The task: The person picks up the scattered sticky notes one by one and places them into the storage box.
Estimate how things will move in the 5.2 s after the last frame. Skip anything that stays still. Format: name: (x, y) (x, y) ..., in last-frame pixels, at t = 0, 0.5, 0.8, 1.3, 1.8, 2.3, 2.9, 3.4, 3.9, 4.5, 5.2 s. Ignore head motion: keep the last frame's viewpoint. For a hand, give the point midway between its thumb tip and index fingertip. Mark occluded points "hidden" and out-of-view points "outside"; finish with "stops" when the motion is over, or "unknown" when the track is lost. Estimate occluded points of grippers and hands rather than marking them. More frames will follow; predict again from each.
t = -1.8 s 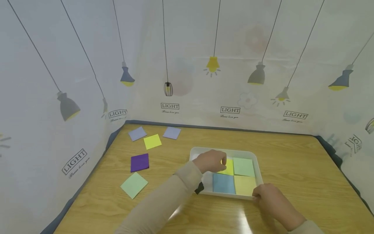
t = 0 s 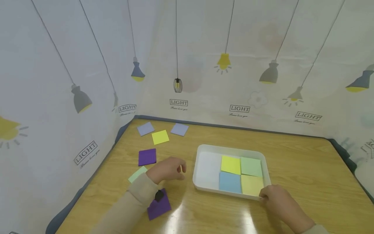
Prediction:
dark purple sticky note: (159, 205) (159, 205) (159, 205) (157, 204) (156, 202) (160, 200) (166, 195) (172, 183) (185, 174) (199, 170) (206, 172)
left hand: (185, 173) (174, 181) (168, 185) (163, 189) (164, 188) (167, 185) (173, 179) (180, 168) (192, 161) (207, 158) (214, 162)

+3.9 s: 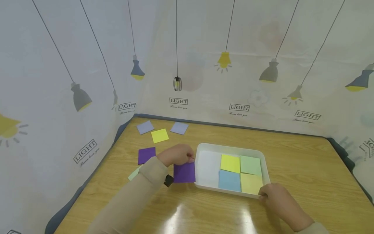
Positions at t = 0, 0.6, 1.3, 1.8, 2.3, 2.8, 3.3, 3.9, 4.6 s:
dark purple sticky note: (185, 172) (199, 169) (206, 171) (208, 175) stops
left hand: (192, 159) (207, 157) (214, 160) (215, 164) (216, 168) (214, 169) (213, 168) (213, 168) (206, 160)

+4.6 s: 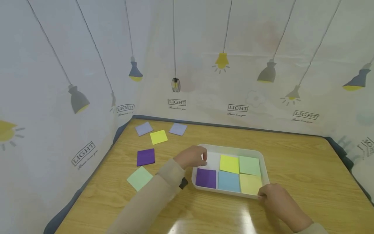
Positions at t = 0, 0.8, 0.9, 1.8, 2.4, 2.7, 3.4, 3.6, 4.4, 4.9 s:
dark purple sticky note: (146, 157) (146, 157) (146, 157) (147, 157) (148, 157) (148, 157) (148, 156) (147, 157) (150, 156) (160, 155)
left hand: (205, 161) (189, 157) (185, 157) (163, 152) (154, 151) (154, 151) (153, 148) (152, 147) (156, 142) (167, 144)

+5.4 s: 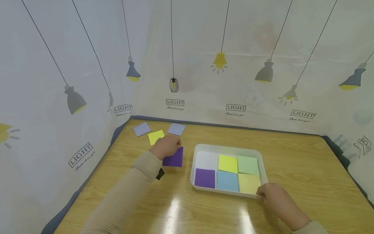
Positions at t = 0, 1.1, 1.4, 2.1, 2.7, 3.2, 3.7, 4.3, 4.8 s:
dark purple sticky note: (173, 157) (196, 163) (201, 166) (204, 173) (206, 177) stops
left hand: (181, 146) (201, 150) (205, 153) (207, 160) (210, 164) (209, 169) (209, 169) (210, 169) (206, 165)

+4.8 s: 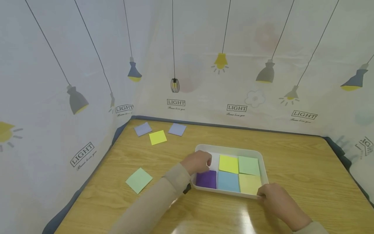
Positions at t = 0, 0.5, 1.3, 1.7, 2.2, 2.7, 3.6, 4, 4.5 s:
left hand: (207, 165) (197, 165) (178, 167) (166, 168) (155, 171) (147, 170) (143, 171) (144, 170) (144, 165)

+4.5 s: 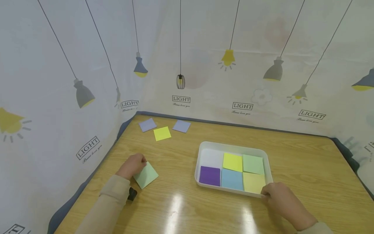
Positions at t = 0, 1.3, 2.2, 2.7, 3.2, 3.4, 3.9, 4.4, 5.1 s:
light green sticky note: (146, 175) (162, 168) (193, 161) (213, 161) (227, 161) (233, 161) (243, 163) (250, 165) (256, 164)
left hand: (148, 161) (168, 152) (197, 145) (215, 145) (227, 148) (233, 147) (243, 150) (251, 152) (255, 153)

